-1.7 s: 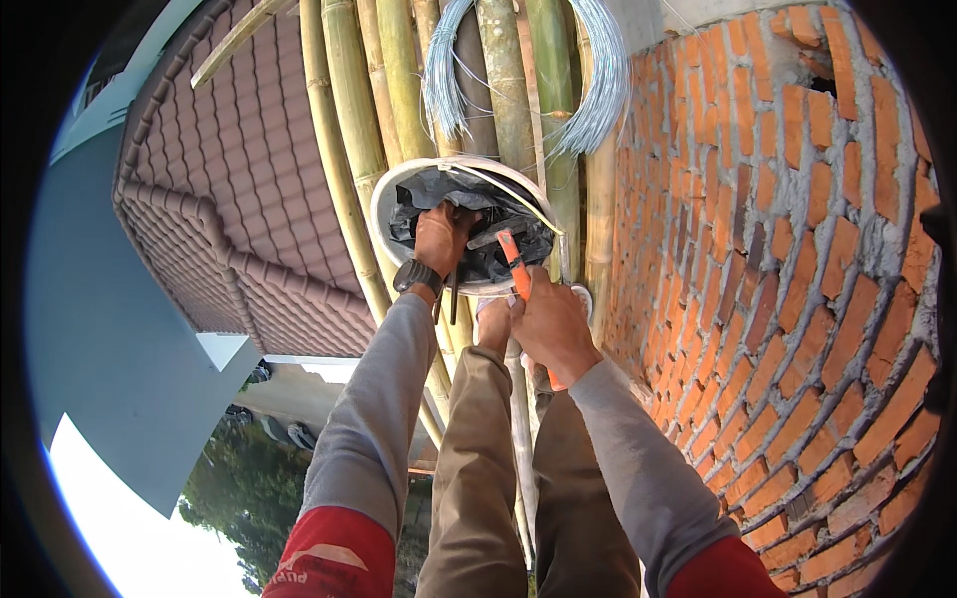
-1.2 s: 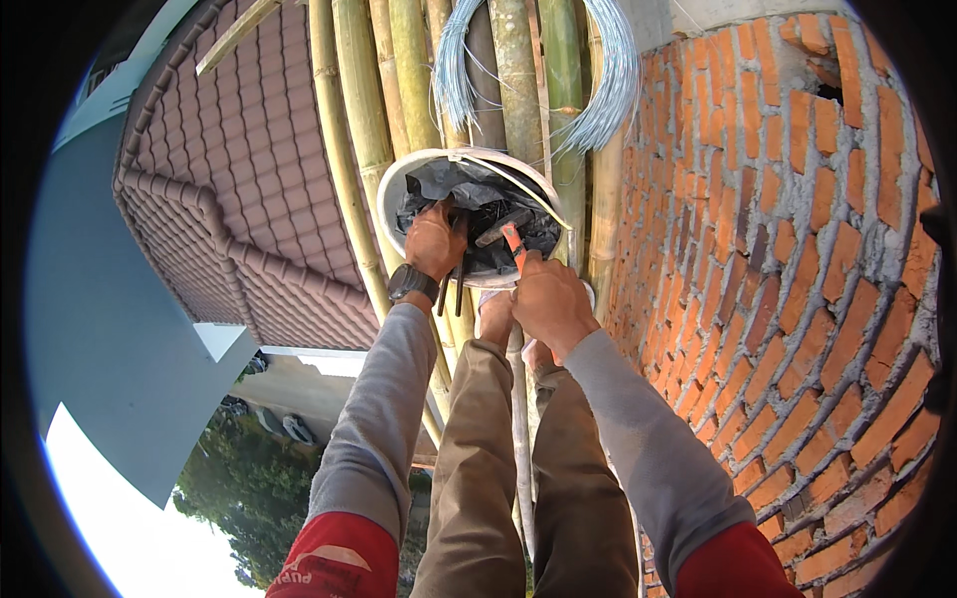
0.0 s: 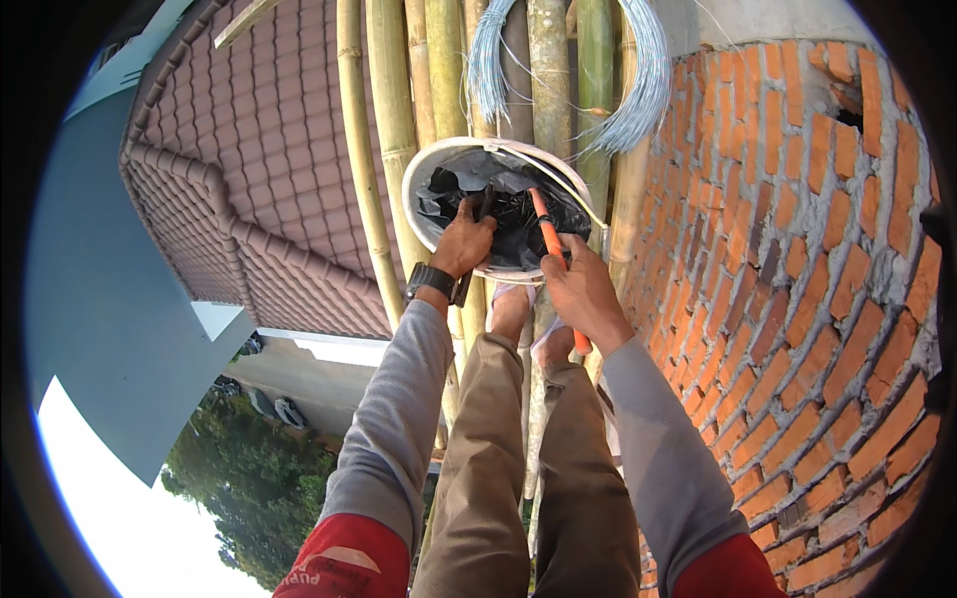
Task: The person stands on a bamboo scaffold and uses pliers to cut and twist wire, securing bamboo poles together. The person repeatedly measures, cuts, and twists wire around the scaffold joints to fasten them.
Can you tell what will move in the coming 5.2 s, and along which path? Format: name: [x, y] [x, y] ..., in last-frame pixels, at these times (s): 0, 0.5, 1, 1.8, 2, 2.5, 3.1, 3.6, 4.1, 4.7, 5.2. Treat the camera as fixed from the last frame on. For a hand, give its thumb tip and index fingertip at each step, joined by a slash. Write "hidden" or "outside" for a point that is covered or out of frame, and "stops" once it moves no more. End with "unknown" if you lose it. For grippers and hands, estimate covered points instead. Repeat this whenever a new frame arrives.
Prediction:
orange-handled hammer: [553, 248] [509, 239] [490, 255] [490, 255] [490, 255] [490, 255] [490, 255] [490, 255] hidden hidden hidden
dark metal pliers: [476, 232] [483, 234] [486, 256] [486, 277] [491, 270] [477, 337] outside outside outside outside outside
coil of silver wire: [568, 60] [568, 60] [568, 60] [576, 61] [583, 51] outside outside outside outside outside outside
left hand: [488, 223]/[477, 212] [500, 237]/[479, 218] [475, 251]/[463, 261] [508, 245]/[477, 229] [512, 248]/[479, 237] [502, 352]/[497, 350] unknown
right hand: [545, 263]/[559, 252] [506, 276]/[517, 259] [665, 130]/[668, 124] [636, 34]/[668, 24] [643, 21]/[666, 22] [740, 57]/[761, 50] unknown

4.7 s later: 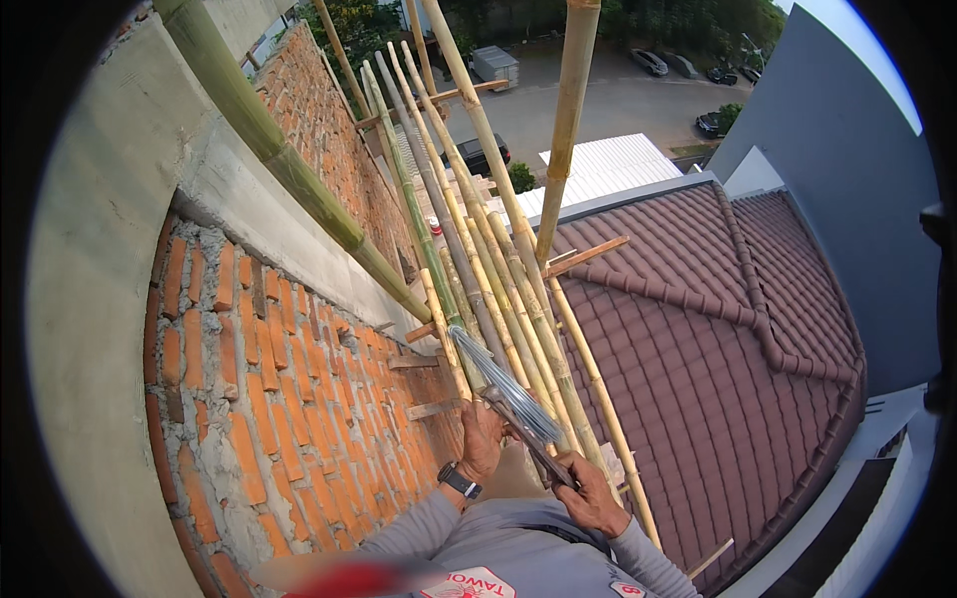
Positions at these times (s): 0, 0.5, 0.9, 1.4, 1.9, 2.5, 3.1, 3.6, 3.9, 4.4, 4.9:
dark metal pliers: [535, 446] [553, 414] [557, 389] [491, 291] [443, 221] [516, 56] [501, 27] [470, 61] [468, 67] [474, 71] [482, 75]
coil of silver wire: [505, 389] [503, 404] [507, 396] [457, 305] [399, 220] [359, 154] [322, 138] [349, 103] [355, 79] [352, 95] [346, 94]
single strand of wire: hidden hidden hidden hidden [423, 210] [492, 54] [495, 22] hidden hidden hidden hidden
left hand: [466, 399]/[507, 393] [515, 425]/[519, 407] [511, 416]/[512, 407] [472, 312]/[473, 309] [389, 215]/[391, 220] [332, 165]/[335, 168] [303, 156]/[304, 160] [319, 104]/[321, 107] [330, 86]/[330, 89] [338, 104]/[338, 106] [336, 105]/[334, 110]
right hand: [553, 485]/[555, 468] [533, 435]/[538, 427] [537, 417]/[541, 411] [485, 307]/[494, 313] [452, 229]/[435, 207] [499, 58]/[498, 68] [490, 27]/[494, 33] [464, 63]/[467, 70] [462, 65]/[470, 71] [461, 71]/[471, 81] [478, 72]/[477, 83]

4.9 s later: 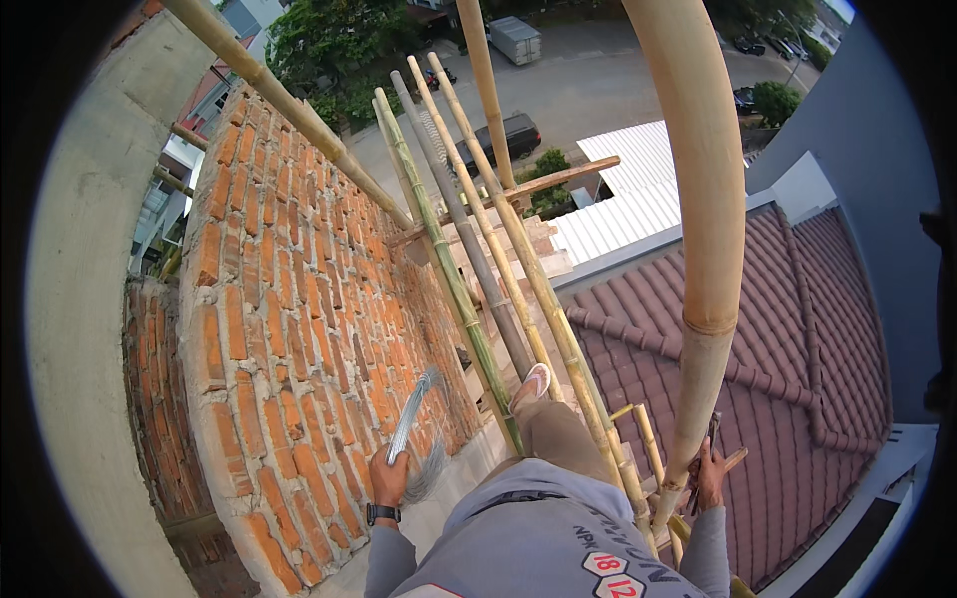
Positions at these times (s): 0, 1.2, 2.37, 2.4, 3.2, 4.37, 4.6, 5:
dark metal pliers: [710, 441] hidden [596, 191] [595, 192] [575, 193] [514, 181] [521, 192] [505, 208]
coil of silver wire: [417, 434] [412, 192] [433, 103] [435, 110] [443, 168] stops
single strand of wire: hidden hidden [575, 184] [575, 183] [553, 196] [503, 160] [520, 157] [465, 208]
left hand: [402, 454]/[401, 458] [402, 211]/[397, 215] [436, 118]/[431, 113] [440, 125]/[435, 120] [451, 196]/[445, 188] [462, 187]/[469, 192] [440, 186]/[446, 189] [435, 178]/[443, 179]
right hand: [707, 437]/[698, 456] [612, 350]/[611, 366] [587, 191]/[595, 209] [587, 190]/[594, 207] [564, 194]/[577, 205] [506, 180]/[504, 192] [516, 188]/[507, 198] [501, 204]/[498, 220]

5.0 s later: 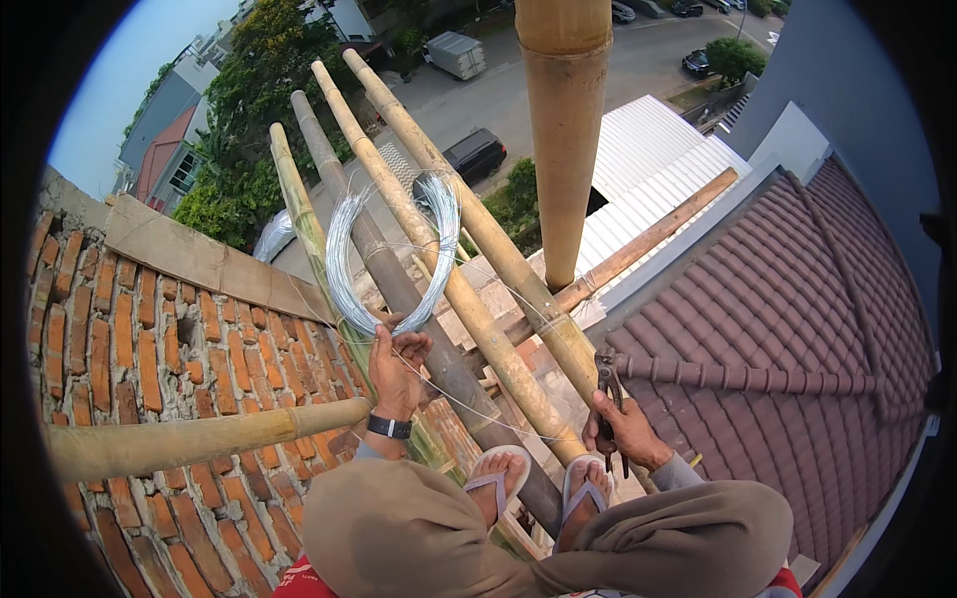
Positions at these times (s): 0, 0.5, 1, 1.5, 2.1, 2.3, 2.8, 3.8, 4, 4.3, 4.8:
dark metal pliers: [609, 396] [573, 442] [526, 425] [492, 361] [545, 331] [551, 328] [589, 355] [535, 346] [529, 352] [533, 381] [552, 377]
single strand of wire: [486, 417] [478, 376] [397, 434] [433, 372] [505, 307] [522, 298] [550, 323] [488, 297] [476, 305] [447, 314] [415, 314]
left hand: [375, 325]/[399, 315] [379, 325]/[392, 324] [278, 358]/[304, 358] [348, 311]/[378, 309] [499, 310]/[529, 315] [514, 313]/[542, 307] [535, 291]/[550, 284] [441, 229]/[447, 227] [406, 231]/[413, 228] [355, 248]/[356, 246] [299, 262]/[296, 263]
right hand: [597, 389]/[593, 433] [558, 435]/[565, 468] [516, 433]/[527, 453] [477, 382]/[469, 376] [517, 338]/[508, 339] [529, 335]/[518, 340] [565, 353]/[559, 367] [513, 364]/[525, 388] [514, 358]/[514, 378] [521, 387]/[499, 412] [568, 346]/[529, 389]

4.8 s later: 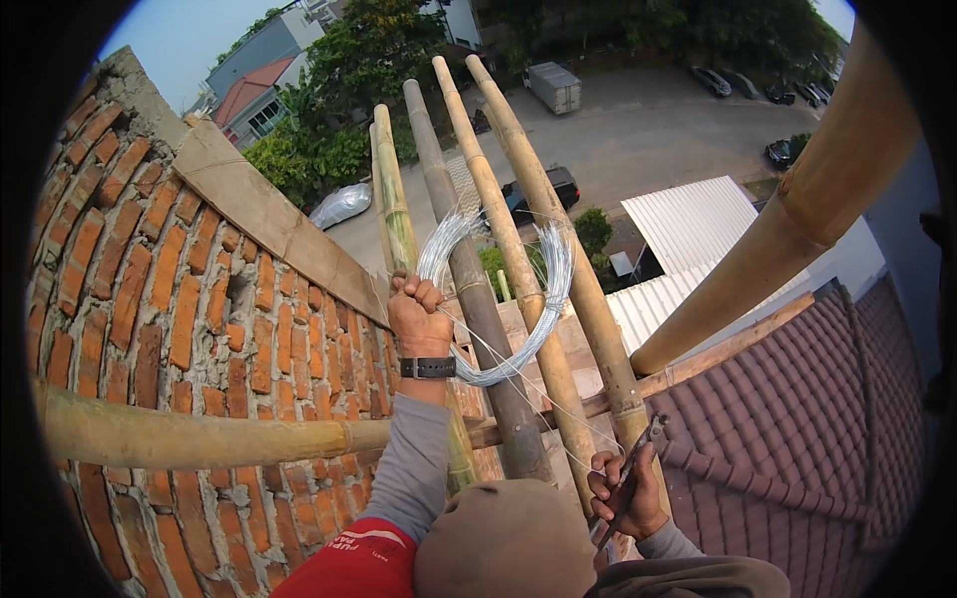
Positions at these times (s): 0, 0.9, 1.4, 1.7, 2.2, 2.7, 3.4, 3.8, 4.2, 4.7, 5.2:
dark metal pliers: [632, 469] [641, 471] [604, 479] [609, 468] [640, 473] [644, 513] [640, 473] [627, 443] [618, 445] [604, 450] [598, 439]
single strand of wire: [523, 377] [523, 390] [516, 427] [526, 413] [620, 404] [579, 431] [577, 446] [567, 435] [552, 414] [554, 433] [546, 430]
left hand: [400, 274]/[397, 275] [420, 280]/[415, 274] [408, 286]/[406, 272] [419, 284]/[419, 275] [619, 403]/[629, 403] [537, 404]/[540, 394] [565, 413]/[586, 393] [529, 417]/[543, 409] [498, 377]/[519, 375] [522, 400]/[530, 398] [522, 395]/[521, 398]
right hand: [654, 444]/[610, 476] [626, 474]/[611, 486] [585, 493]/[566, 494] [595, 483]/[594, 488] [627, 483]/[640, 500] [650, 532]/[654, 535] [628, 485]/[629, 494] [607, 456]/[608, 472] [605, 449]/[602, 462] [602, 463]/[605, 463] [594, 462]/[601, 456]

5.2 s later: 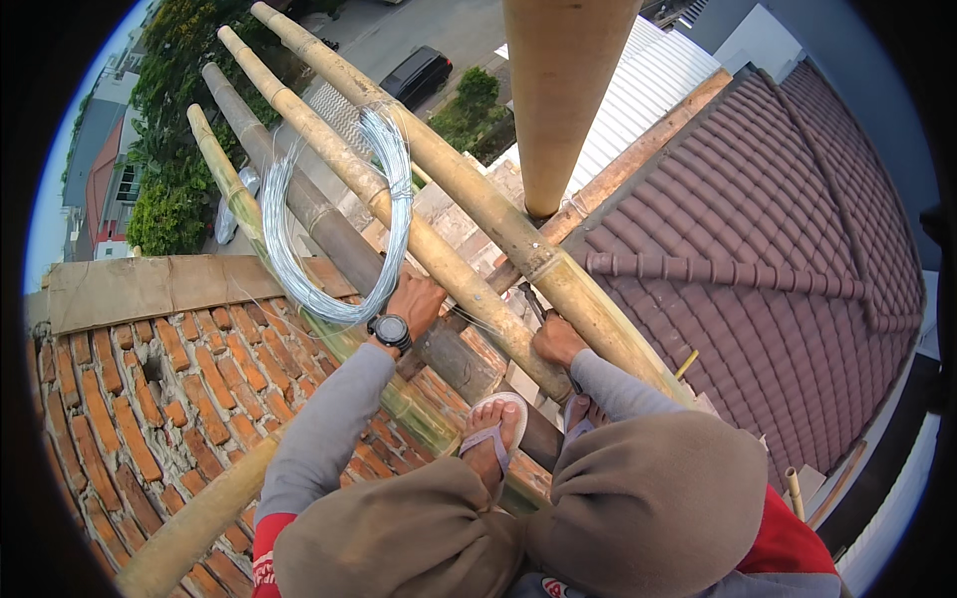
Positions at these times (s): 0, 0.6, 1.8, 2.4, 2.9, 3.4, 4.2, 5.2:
dark metal pliers: [535, 305] [533, 300] [607, 269] [601, 274] [598, 274] [606, 285] [599, 281] [593, 262]
single strand of wire: [473, 321] [463, 314] [474, 291] [491, 321] [466, 313] [513, 299] stops
left hand: [428, 299]/[431, 301] [430, 291]/[429, 296] [442, 296]/[444, 285] [450, 308]/[443, 311] [438, 307]/[443, 298] [435, 301]/[450, 297] [441, 306]/[447, 305] [429, 291]/[430, 294]
right hand: [542, 332]/[549, 320] [525, 316]/[552, 294] [609, 282]/[616, 281] [587, 295]/[593, 290] [599, 289]/[603, 282] [582, 298]/[576, 302] [571, 282]/[574, 289] [587, 281]/[586, 280]

